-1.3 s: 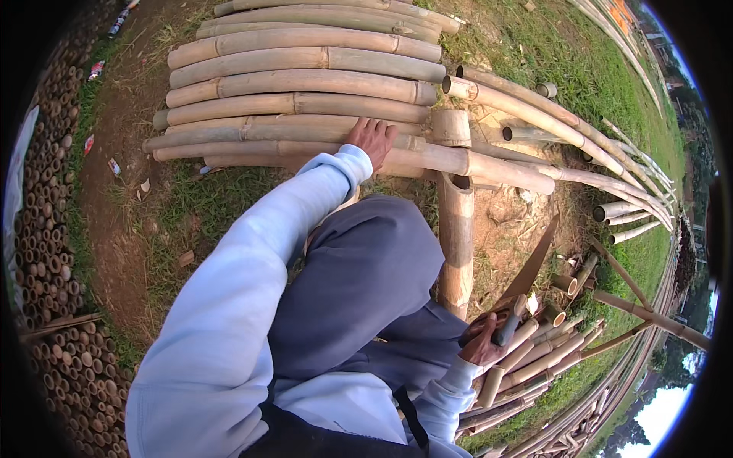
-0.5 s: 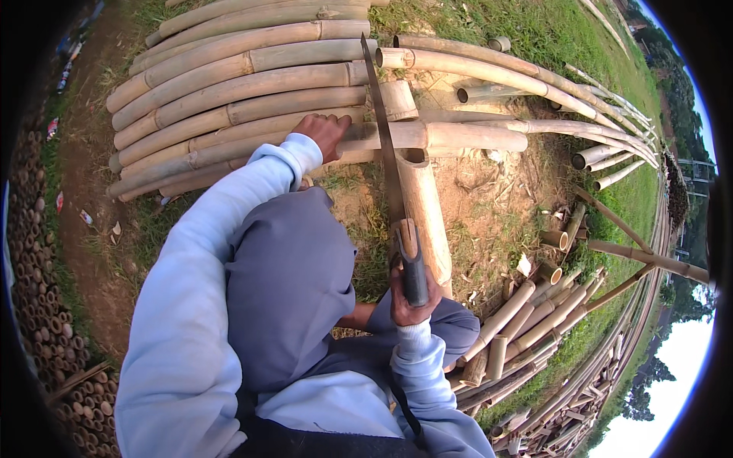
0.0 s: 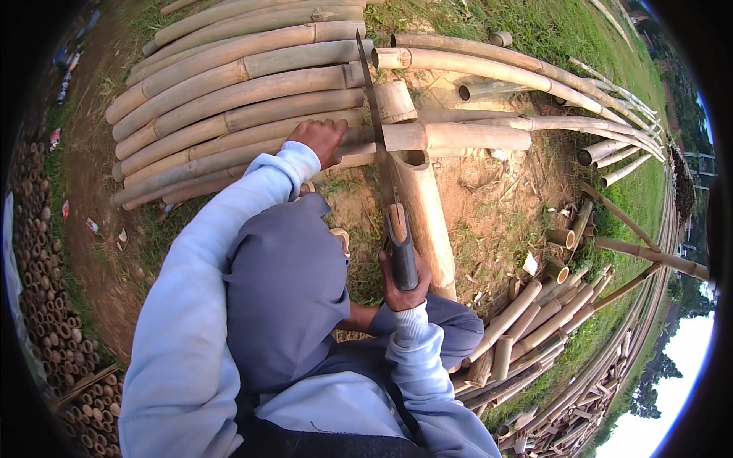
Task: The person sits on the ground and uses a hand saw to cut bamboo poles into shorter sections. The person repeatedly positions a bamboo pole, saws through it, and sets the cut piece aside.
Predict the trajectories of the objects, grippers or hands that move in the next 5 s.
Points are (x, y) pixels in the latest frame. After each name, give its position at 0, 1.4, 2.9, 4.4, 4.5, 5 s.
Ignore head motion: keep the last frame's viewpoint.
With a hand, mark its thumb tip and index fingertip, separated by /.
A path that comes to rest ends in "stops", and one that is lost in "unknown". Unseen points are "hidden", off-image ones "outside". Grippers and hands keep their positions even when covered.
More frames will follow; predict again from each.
hand saw: (387, 177) (372, 169) (385, 153) (386, 162) (387, 180) (380, 163)
long thick pale bamboo pole: (332, 142) (346, 149) (343, 141) (333, 145) (332, 144) (324, 149)
right hand: (382, 260)/(389, 252) (368, 231)/(373, 222) (379, 235)/(384, 235) (384, 245)/(388, 243) (382, 263)/(386, 260) (375, 242)/(382, 239)

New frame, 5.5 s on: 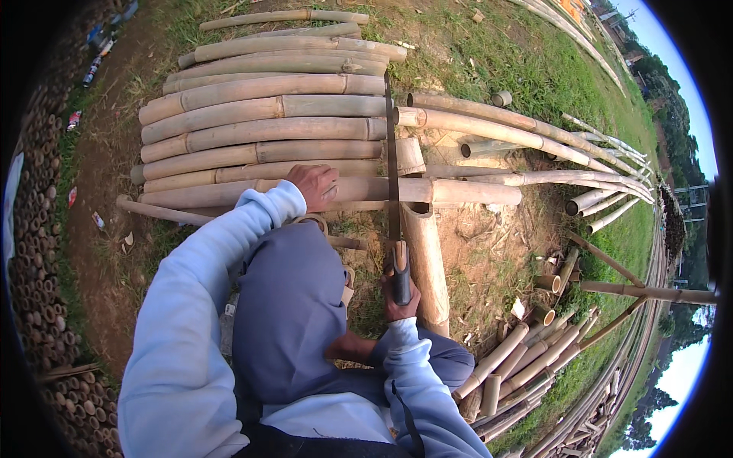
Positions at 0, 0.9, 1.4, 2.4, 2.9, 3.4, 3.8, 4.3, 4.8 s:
hand saw: (394, 200) (392, 204) (400, 204) (391, 223) (389, 224) (395, 225) (393, 222) (385, 219) (384, 218)
long thick pale bamboo pole: (332, 190) (344, 216) stops
thick tan bamboo section: (261, 86) (261, 86) (261, 86) (270, 84) (267, 87) (250, 88) (239, 89) stops
grey-green bamboo section: (263, 109) (263, 109) (263, 109) (263, 109) (263, 109) (260, 107) (257, 108) (256, 110) (242, 111)
tan bamboo section with ringed end: (261, 131) (261, 131) (261, 131) (261, 131) (261, 131) (261, 131) (261, 131) (244, 133) (245, 133)
left hand: (333, 195)/(332, 178) (309, 123)/(308, 95) (319, 118)/(321, 84) (359, 95)/(368, 78) (382, 114)/(393, 100) (372, 108)/(374, 99) (377, 130)/(388, 124) (349, 131)/(345, 127) (363, 154)/(377, 144)
right hand: (382, 279)/(388, 272) (381, 287)/(387, 282) (386, 290)/(391, 279) (379, 307)/(387, 305) (374, 318)/(383, 308) (375, 318)/(386, 306) (376, 318)/(385, 306) (376, 317)/(383, 305) (377, 310)/(386, 305)

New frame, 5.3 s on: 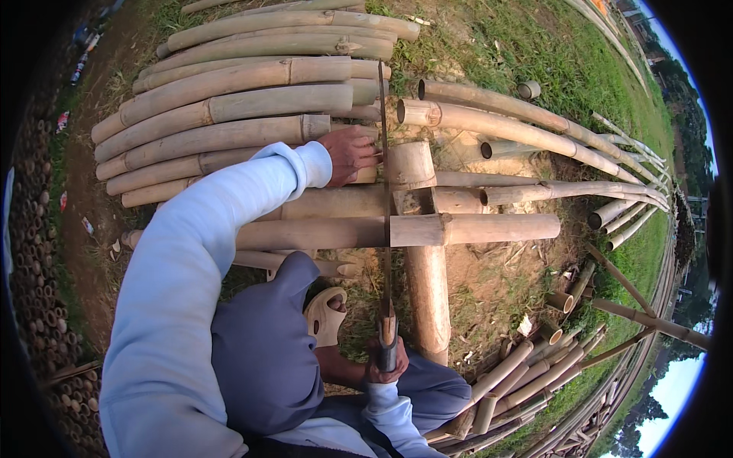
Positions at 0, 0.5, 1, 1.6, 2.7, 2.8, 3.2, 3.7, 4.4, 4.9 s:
hand saw: (387, 235) (384, 237) (386, 249) (405, 229) (389, 279) (389, 318) (391, 314) (391, 337) (391, 252) (388, 290)
long thick pale bamboo pole: (334, 232) (334, 232) (334, 221) (308, 192) (326, 204) (330, 201) stops
slender yellowish bamboo section: (178, 190) (214, 189) (218, 182) stops
left hand: (358, 169)/(367, 158) (342, 184)/(341, 180) (334, 241)/(332, 202) (337, 217)/(345, 188) (325, 218)/(333, 186) (328, 218)/(337, 185) (326, 213)/(333, 182) (325, 216)/(332, 182) stops
right hand: (370, 342)/(380, 333) (372, 342)/(383, 337) (372, 333)/(382, 335) (376, 318)/(380, 313) (373, 366)/(380, 355) (374, 404)/(380, 396) (379, 406)/(384, 397) (383, 422)/(386, 412) (379, 346)/(384, 341) (378, 382)/(382, 373)

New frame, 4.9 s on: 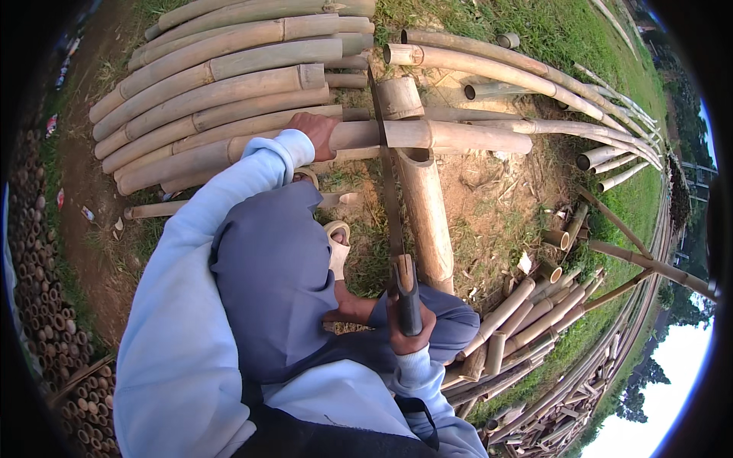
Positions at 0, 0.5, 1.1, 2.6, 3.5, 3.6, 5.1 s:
hand saw: (392, 212) (395, 247) (393, 212) (391, 180) (390, 190) (391, 189) (399, 199)
left hand: (330, 155)/(332, 125) (329, 154)/(330, 126) (333, 155)/(334, 129) (332, 151)/(334, 118) (318, 161)/(317, 128) (317, 160)/(316, 130) (316, 151)/(315, 126)
right hand: (390, 307)/(394, 296) (394, 347)/(399, 330) (389, 306)/(391, 296) (393, 259)/(399, 254) (390, 264)/(397, 264) (390, 266)/(396, 262) (406, 283)/(411, 271)

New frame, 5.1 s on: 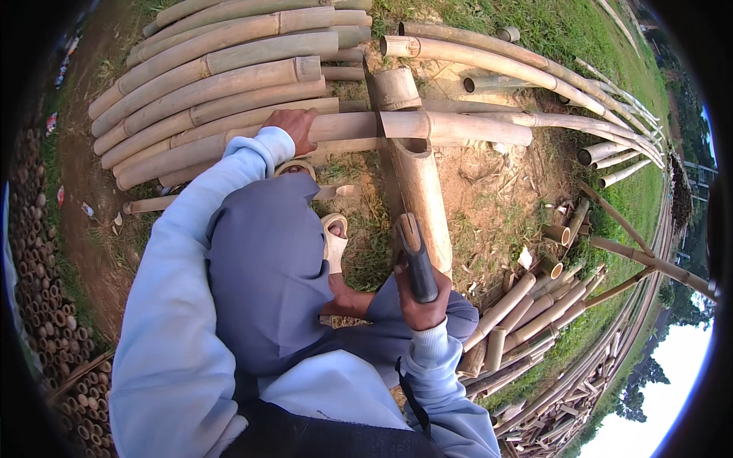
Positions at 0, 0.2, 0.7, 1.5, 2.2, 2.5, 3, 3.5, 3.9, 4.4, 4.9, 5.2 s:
hand saw: (393, 189) (390, 209) (396, 229) (386, 185) (399, 211) (396, 216) (400, 233) (400, 235) (390, 167) (397, 224) (391, 213) (384, 152)
right hand: (401, 275)/(406, 262) (394, 305)/(400, 290) (397, 324)/(401, 312) (393, 279)/(399, 271) (405, 296)/(411, 281) (401, 311)/(407, 292) (405, 320)/(412, 301) (407, 332)/(411, 313) (387, 241)/(393, 245) (398, 317)/(404, 301) (395, 307)/(402, 288) (383, 235)/(391, 234)

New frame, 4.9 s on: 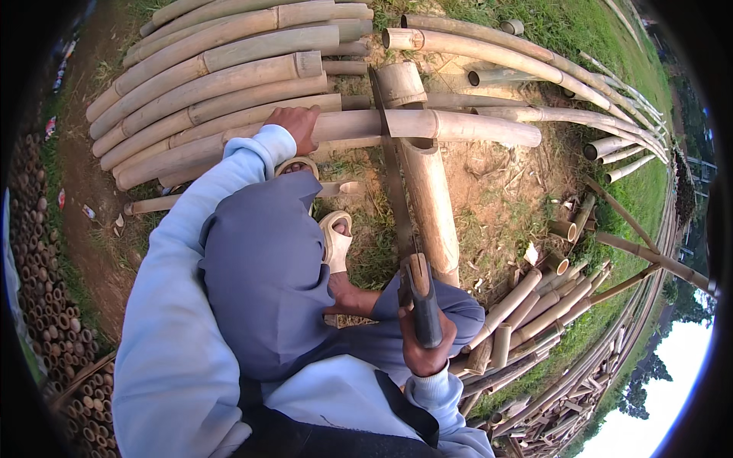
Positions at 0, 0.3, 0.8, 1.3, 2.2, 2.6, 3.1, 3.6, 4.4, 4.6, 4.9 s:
hand saw: (400, 212) (393, 149) (394, 173) (392, 174) (403, 207) (408, 225) (400, 224) (399, 200) (391, 178) (393, 193) (394, 217)
long thick pale bamboo pole: (328, 126) (334, 127) (334, 122) (329, 130) (326, 130) (309, 120) (321, 126) (325, 126) (329, 130) stops
right hand: (402, 309)/(410, 289) (391, 234)/(399, 234) (393, 257)/(399, 251) (388, 261)/(393, 252) (410, 308)/(414, 294) (406, 326)/(411, 320) (404, 328)/(411, 312) (405, 297)/(411, 284) (394, 272)/(397, 262) (395, 277)/(399, 266) (396, 306)/(400, 292)

